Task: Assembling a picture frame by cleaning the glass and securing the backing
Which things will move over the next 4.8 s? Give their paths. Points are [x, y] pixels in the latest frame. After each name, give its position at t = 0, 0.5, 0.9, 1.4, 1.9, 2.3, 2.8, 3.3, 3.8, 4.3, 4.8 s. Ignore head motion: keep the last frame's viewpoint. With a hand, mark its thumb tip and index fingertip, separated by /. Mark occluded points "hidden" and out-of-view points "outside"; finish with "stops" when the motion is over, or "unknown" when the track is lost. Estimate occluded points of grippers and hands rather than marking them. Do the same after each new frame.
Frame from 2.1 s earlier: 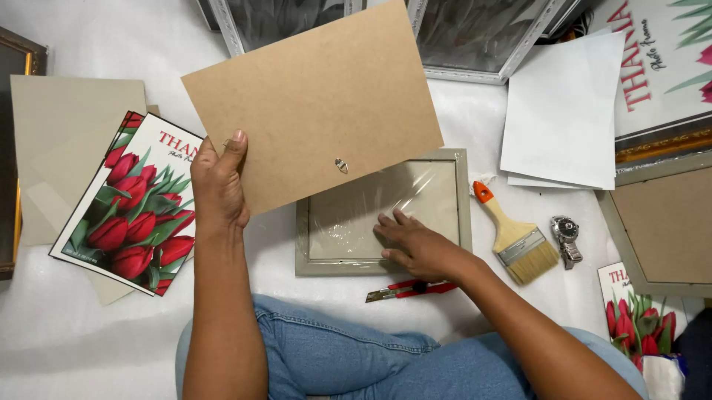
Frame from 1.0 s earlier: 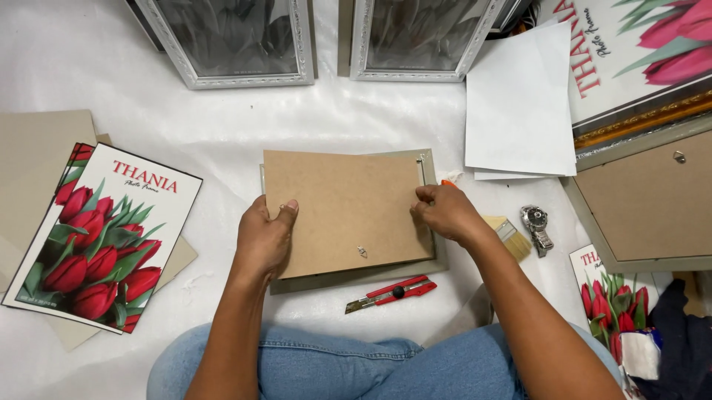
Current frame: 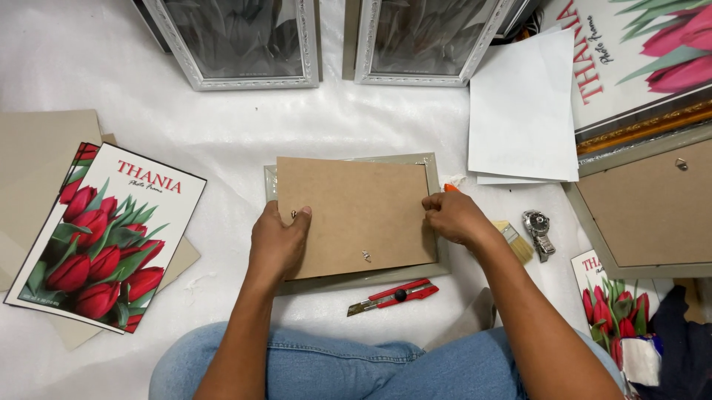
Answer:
left hand: [306, 213]/[295, 217] [291, 230]/[280, 220] [268, 229]/[274, 218] [270, 228]/[275, 225] [275, 227]/[275, 229] [278, 230]/[273, 223] [286, 258]/[259, 222] [318, 280]/[315, 229] [316, 267]/[330, 234] [317, 260]/[328, 235] [314, 255]/[326, 229]
right hand: [433, 215]/[426, 208] [433, 217]/[425, 208] [426, 219]/[426, 207] [423, 221]/[424, 212] [423, 225]/[424, 216] [422, 232]/[428, 231] [402, 262]/[403, 204] [397, 263]/[389, 212] [412, 257]/[389, 218] [410, 247]/[388, 214] [365, 286]/[367, 300]

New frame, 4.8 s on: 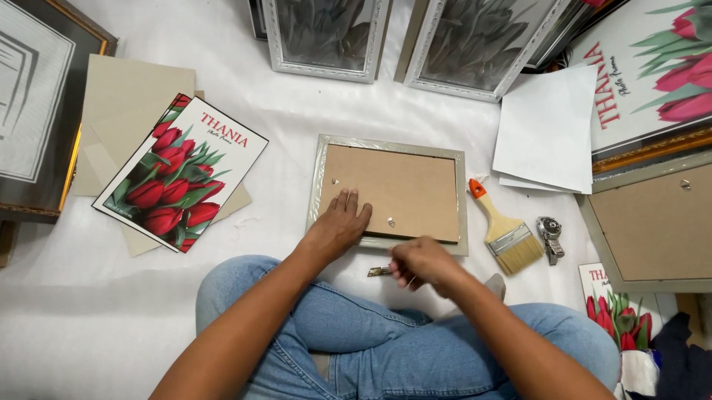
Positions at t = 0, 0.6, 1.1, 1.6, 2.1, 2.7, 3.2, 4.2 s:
left hand: [348, 227]/[363, 205] [340, 232]/[361, 196] [350, 221]/[365, 197] [343, 230]/[365, 201] [347, 239]/[368, 210] [326, 216]/[327, 212] [324, 214]/[306, 197] [321, 204]/[307, 208]
right hand: [392, 255]/[392, 268] [357, 231]/[343, 259] [349, 228]/[334, 254] [366, 261]/[372, 275] [446, 244]/[439, 211] [450, 233]/[441, 218] [443, 235]/[444, 227] [452, 202]/[461, 203]

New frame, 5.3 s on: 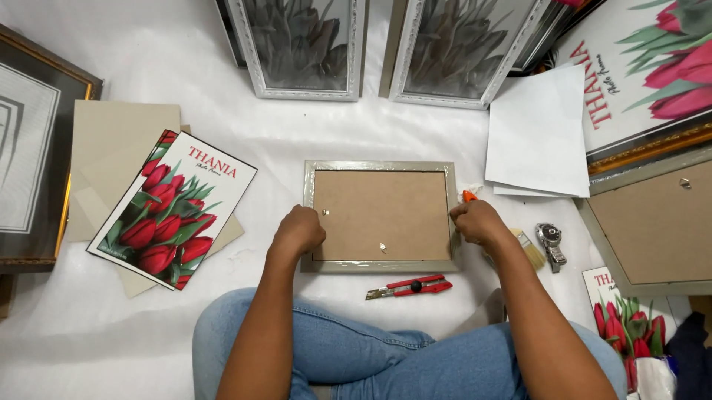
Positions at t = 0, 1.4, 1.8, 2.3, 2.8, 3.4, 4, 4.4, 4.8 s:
left hand: [313, 234]/[310, 231] [317, 222]/[323, 225] [320, 226]/[322, 221] [337, 247]/[312, 196] [341, 261]/[328, 196] [344, 264]/[333, 198] [345, 259]/[335, 200] stops
right hand: [464, 227]/[451, 216] [457, 226]/[447, 219] [458, 226]/[448, 219] [453, 225]/[454, 219] [422, 267]/[429, 257] [425, 261]/[433, 255] [424, 261]/[432, 254] stops

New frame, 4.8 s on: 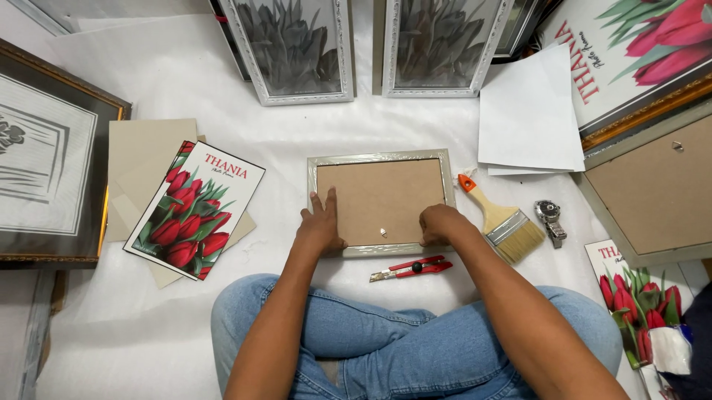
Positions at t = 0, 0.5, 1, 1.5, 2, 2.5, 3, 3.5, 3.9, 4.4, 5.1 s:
brown backing board: [382, 203] [380, 203] [372, 209] [374, 211] [380, 207] [374, 206] [372, 210] [372, 208] [372, 207] [371, 205] [366, 210]
white picture frame with gray back: [382, 203] [380, 205] [372, 210] [374, 212] [380, 208] [374, 206] [372, 210] [372, 208] [372, 207] [371, 205] [366, 210]
red utility knife: [413, 268] [413, 268] [413, 268] [413, 268] [413, 268] [402, 283] [450, 170] [446, 171] [442, 174] [443, 208] [318, 186]
left hand: [344, 246]/[330, 193] [348, 232]/[321, 188] [350, 198]/[326, 171] [335, 194]/[308, 171] [319, 205]/[310, 207] [317, 201]/[305, 205] [317, 200]/[303, 201] [319, 199]/[302, 198] [319, 198]/[302, 199] [317, 196]/[301, 196] [294, 187]/[286, 184]
right hand: [424, 245]/[428, 237] [423, 242]/[427, 236] [399, 200]/[411, 166] [452, 208]/[469, 191] [488, 209]/[500, 206] [424, 285]/[412, 271] [458, 169]/[454, 181] [456, 187]/[462, 174] [454, 190]/[456, 180] [459, 222]/[463, 217] [337, 195]/[340, 187]

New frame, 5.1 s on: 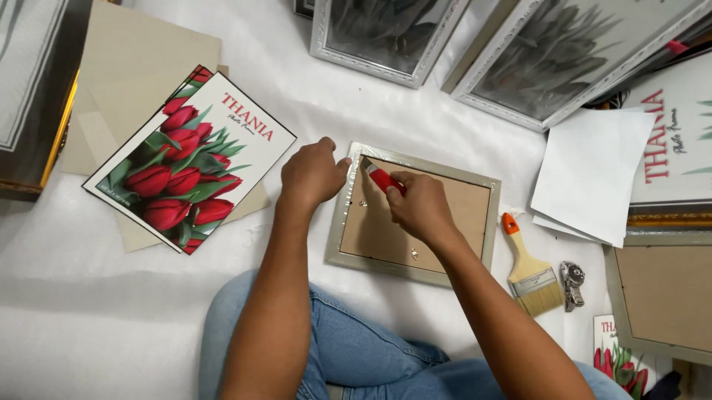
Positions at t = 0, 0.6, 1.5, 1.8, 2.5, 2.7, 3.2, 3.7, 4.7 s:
brown backing board: [416, 218] [409, 214] [416, 214] [418, 217] [427, 216] [426, 215] [427, 222] [446, 190] [431, 198]
white picture frame with gray back: [416, 218] [407, 214] [415, 214] [417, 217] [427, 217] [425, 216] [426, 225] [443, 190] [428, 199]
red utility knife: [385, 180] [352, 261] [422, 264] [499, 247] [517, 247] [517, 235] [533, 261] [551, 289] [551, 289]
left hand: [342, 163]/[328, 153] [349, 166]/[336, 157] [354, 200]/[339, 171] [355, 203]/[341, 171] [365, 200]/[345, 169] [366, 197]/[344, 171] [369, 183]/[345, 188] [379, 144]/[354, 160] [380, 145]/[364, 112]
right hand: [393, 191]/[394, 181] [372, 272]/[375, 258] [441, 266]/[426, 259] [516, 260]/[510, 244] [516, 269]/[528, 260] [503, 253]/[505, 248] [493, 231]/[509, 238] [539, 204]/[530, 211] [483, 219]/[501, 209]

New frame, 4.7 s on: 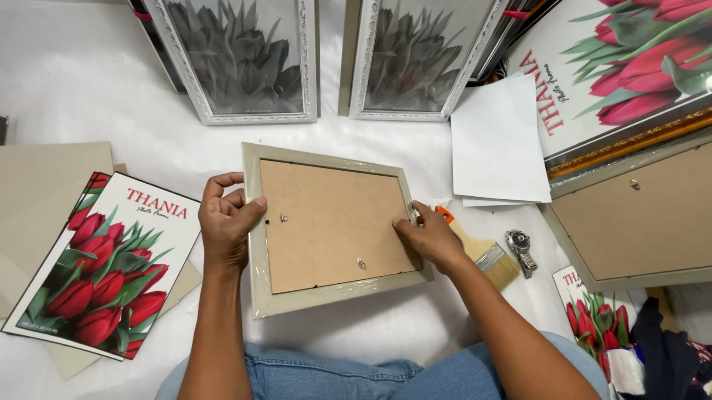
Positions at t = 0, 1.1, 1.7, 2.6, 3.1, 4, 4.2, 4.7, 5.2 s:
brown backing board: [339, 224] [389, 221] hidden hidden hidden hidden hidden hidden hidden
white picture frame with gray back: [337, 227] [378, 215] [473, 213] outside [707, 239] [693, 220] [692, 219] [701, 221] [708, 219]
left hand: [264, 200]/[243, 177] [328, 238]/[346, 184] [328, 230]/[336, 176] [366, 233]/[363, 202] [389, 250]/[388, 227] [393, 247]/[385, 226] [392, 245]/[386, 226] [393, 248]/[386, 229] [407, 268]/[391, 226]
right hand: [397, 224]/[415, 207] [350, 229]/[391, 186] [478, 193]/[495, 175] outside outside outside outside outside [408, 259]/[417, 209]

